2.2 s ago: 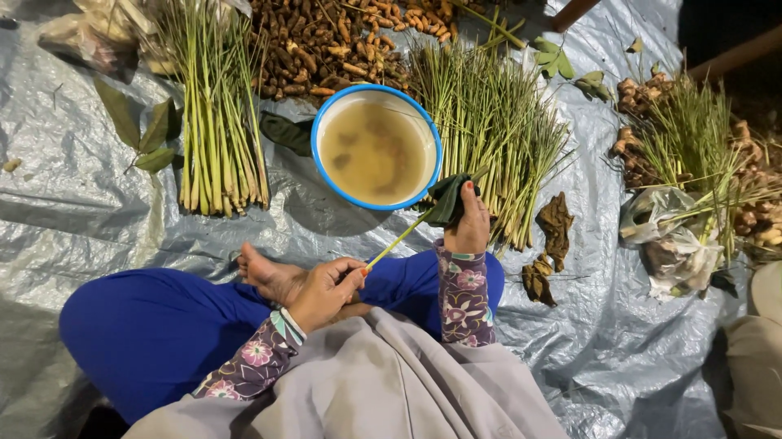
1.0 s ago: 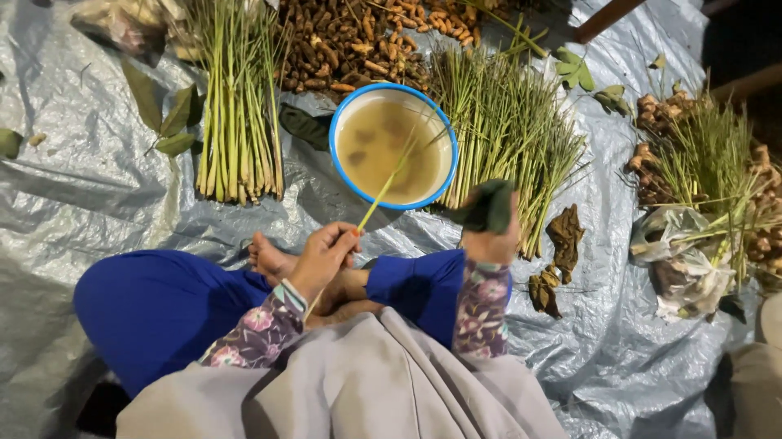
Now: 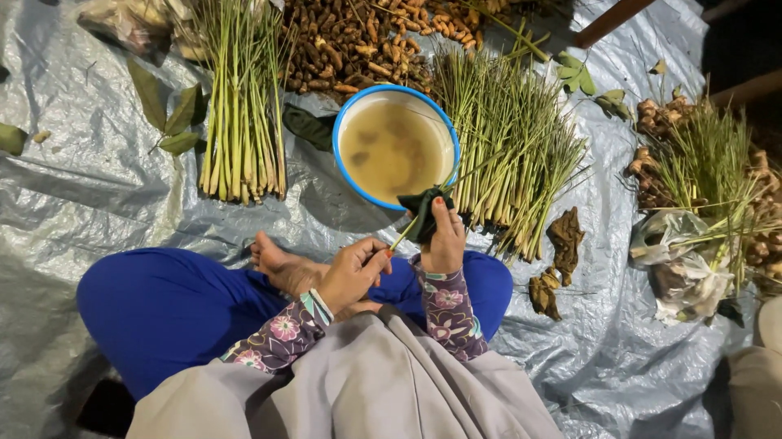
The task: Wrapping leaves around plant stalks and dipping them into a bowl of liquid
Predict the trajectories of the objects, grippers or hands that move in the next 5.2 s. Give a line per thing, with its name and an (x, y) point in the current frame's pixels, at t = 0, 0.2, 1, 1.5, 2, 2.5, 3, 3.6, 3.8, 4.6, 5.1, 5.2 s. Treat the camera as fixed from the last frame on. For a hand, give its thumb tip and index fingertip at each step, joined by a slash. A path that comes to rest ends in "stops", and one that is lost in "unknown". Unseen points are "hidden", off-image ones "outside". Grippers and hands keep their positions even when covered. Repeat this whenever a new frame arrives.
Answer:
dark green cloth: (424, 210) (440, 207) (459, 197) (474, 191) (482, 187) (417, 220) (412, 214) (449, 198) (457, 193) (483, 176) (410, 206) (390, 204)
single lemongrass stalk: (406, 232) (411, 233) (418, 238) (418, 240) (415, 241) (385, 204) (400, 227) (415, 234) (416, 233) (411, 234) (384, 202) (385, 208)
left hand: (386, 253)/(392, 255) (386, 260)/(393, 262) (387, 269)/(392, 274) (378, 273)/(384, 279) (379, 276)/(380, 279) (368, 227)/(376, 236) (380, 243)/(385, 257) (386, 256)/(386, 275) (386, 260)/(386, 277) (377, 260)/(378, 276) (367, 225)/(376, 233) (377, 229)/(380, 243)
right hand: (438, 196)/(432, 199) (456, 192)/(447, 197) (479, 183)/(471, 183) (494, 178)/(487, 176) (508, 172)/(501, 172) (445, 210)/(427, 205) (424, 201)/(421, 201) (464, 179)/(457, 185) (477, 173)/(467, 178) (508, 163)/(498, 156) (437, 186)/(410, 180) (411, 189)/(399, 188)

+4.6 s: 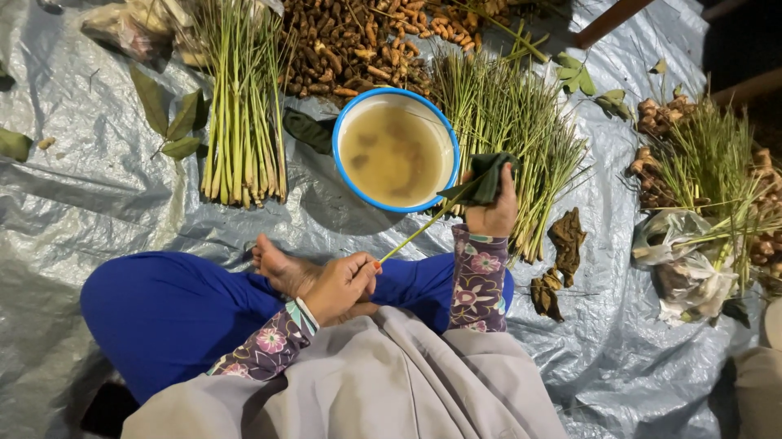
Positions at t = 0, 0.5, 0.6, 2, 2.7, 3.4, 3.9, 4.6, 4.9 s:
dark green cloth: (483, 178) (410, 209) (391, 206) (345, 208) (356, 212) (385, 204) (414, 187) (333, 196) (328, 190)
single lemongrass stalk: (412, 237) (385, 205) (386, 210) (325, 160) (291, 161) (299, 201) (310, 200) (331, 160) (333, 154)
left hand: (378, 262)/(380, 278) (368, 228)/(377, 235) (378, 232)/(381, 245) (320, 135)/(326, 137) (277, 162)/(223, 131) (286, 203)/(288, 202) (291, 209)/(295, 209) (309, 194)/(311, 182) (311, 192)/(315, 188)
right hand: (508, 164)/(497, 158) (438, 188)/(410, 183) (412, 192)/(400, 190) (342, 192)/(338, 201) (349, 208)/(352, 217) (376, 212)/(384, 207) (400, 188)/(404, 190) (342, 182)/(337, 182) (323, 174)/(321, 180)

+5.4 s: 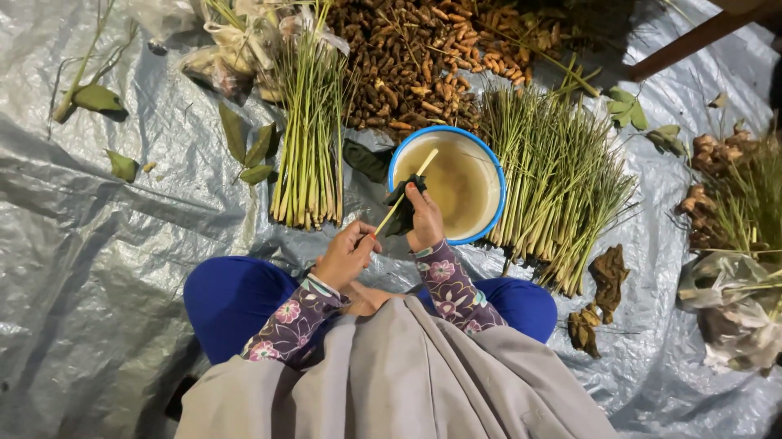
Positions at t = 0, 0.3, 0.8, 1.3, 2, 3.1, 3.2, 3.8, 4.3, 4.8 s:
dark green cloth: (402, 205) (412, 197) (419, 188) (428, 180) (433, 186) (407, 197) (409, 196) (430, 182) (439, 180) (439, 184)
single lemongrass stalk: (389, 217) (384, 224) (382, 229) (382, 228) (380, 232) (388, 216) (389, 216) (392, 230) (391, 237) (378, 230)
left hand: (371, 238)/(377, 232) (368, 245)/(373, 240) (364, 251)/(369, 245) (362, 253)/(369, 247) (362, 252)/(369, 248) (377, 235)/(381, 227) (377, 237)/(382, 229) (378, 248)/(384, 242) (376, 256)/(380, 251) (362, 246)/(368, 241)
right hand: (403, 180)/(405, 188) (415, 175)/(413, 181) (422, 165)/(420, 174) (426, 159)/(430, 164) (444, 158)/(442, 166) (403, 187)/(403, 187) (404, 183)/(405, 185) (429, 164)/(429, 169) (439, 163)/(443, 162) (449, 162)/(446, 166)

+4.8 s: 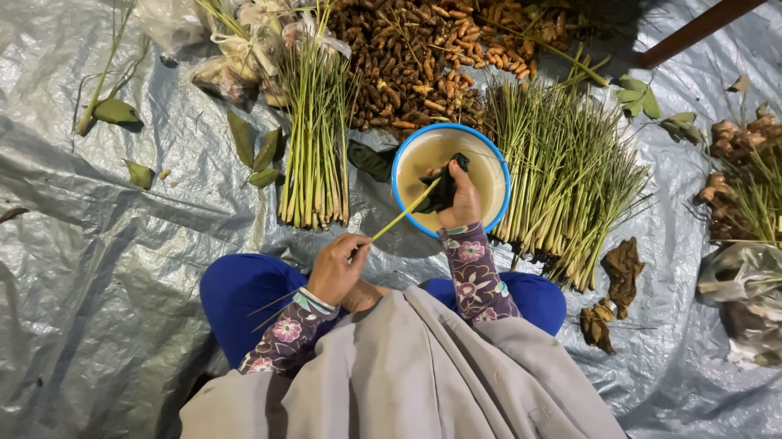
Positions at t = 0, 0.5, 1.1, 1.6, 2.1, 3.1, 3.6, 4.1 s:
dark green cloth: (441, 184) (442, 186) (387, 211) (406, 202) (432, 189) (452, 191) (428, 202) (403, 236)
single lemongrass stalk: (381, 232) (373, 227) (396, 193) (387, 219) (383, 231) (380, 232) (366, 223) (350, 197)
left hand: (366, 248)/(372, 243) (358, 243)/(365, 238) (373, 233)/(375, 216) (375, 236)/(379, 230) (371, 245)/(376, 237) (365, 245)/(371, 240) (353, 228)/(356, 230) (339, 196)/(346, 196)
right hand: (450, 161)/(448, 165) (452, 166)/(448, 164) (402, 194)/(395, 184) (406, 187)/(405, 181) (438, 170)/(439, 167) (471, 169)/(457, 169) (426, 208)/(422, 191) (402, 236)/(400, 230)

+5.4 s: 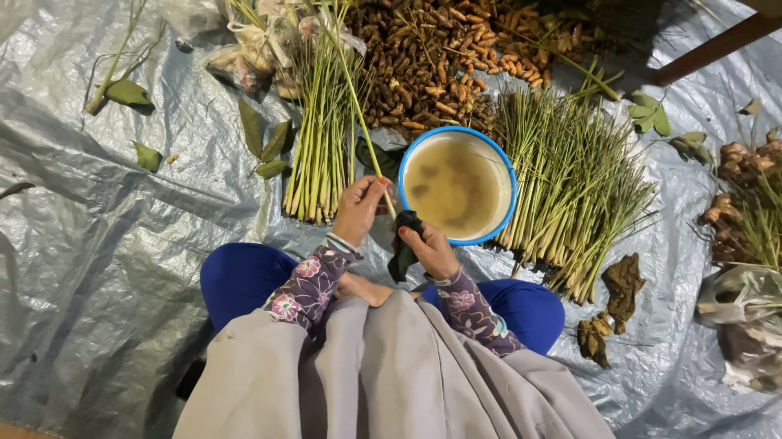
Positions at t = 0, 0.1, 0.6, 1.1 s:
dark green cloth: (406, 241) (413, 242) (409, 207) (418, 203)
single lemongrass stalk: (363, 122) (367, 119) (434, 134) (449, 151)
left hand: (384, 179)/(391, 185) (376, 174)/(383, 182) (402, 223)/(398, 235) (403, 236)/(399, 248)
right hand: (395, 228)/(398, 241) (400, 227)/(403, 248) (406, 182)/(401, 199) (419, 186)/(407, 187)

